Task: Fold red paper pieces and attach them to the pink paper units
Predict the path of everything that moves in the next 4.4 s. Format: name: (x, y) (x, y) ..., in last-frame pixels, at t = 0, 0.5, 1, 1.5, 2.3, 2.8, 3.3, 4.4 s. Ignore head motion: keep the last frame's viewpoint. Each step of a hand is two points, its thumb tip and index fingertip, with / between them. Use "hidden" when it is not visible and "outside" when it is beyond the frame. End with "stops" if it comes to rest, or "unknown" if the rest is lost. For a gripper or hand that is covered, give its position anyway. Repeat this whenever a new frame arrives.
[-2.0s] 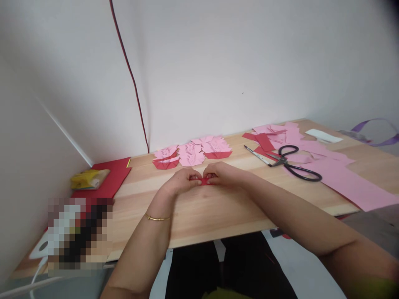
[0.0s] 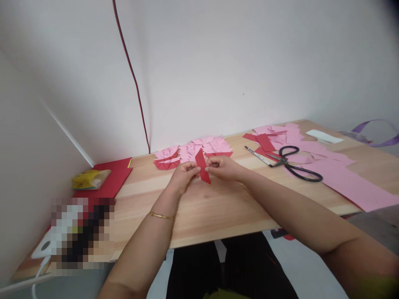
small folded red paper piece: (203, 168) (202, 167) (201, 167) (203, 170) (199, 166) (195, 161) stops
right hand: (206, 170)/(211, 171) (205, 168)/(208, 171) (205, 169)/(205, 169) (207, 165)/(203, 163) (206, 174)/(201, 171) (205, 165)/(204, 165) (205, 163)/(207, 159) (205, 161)/(208, 161)

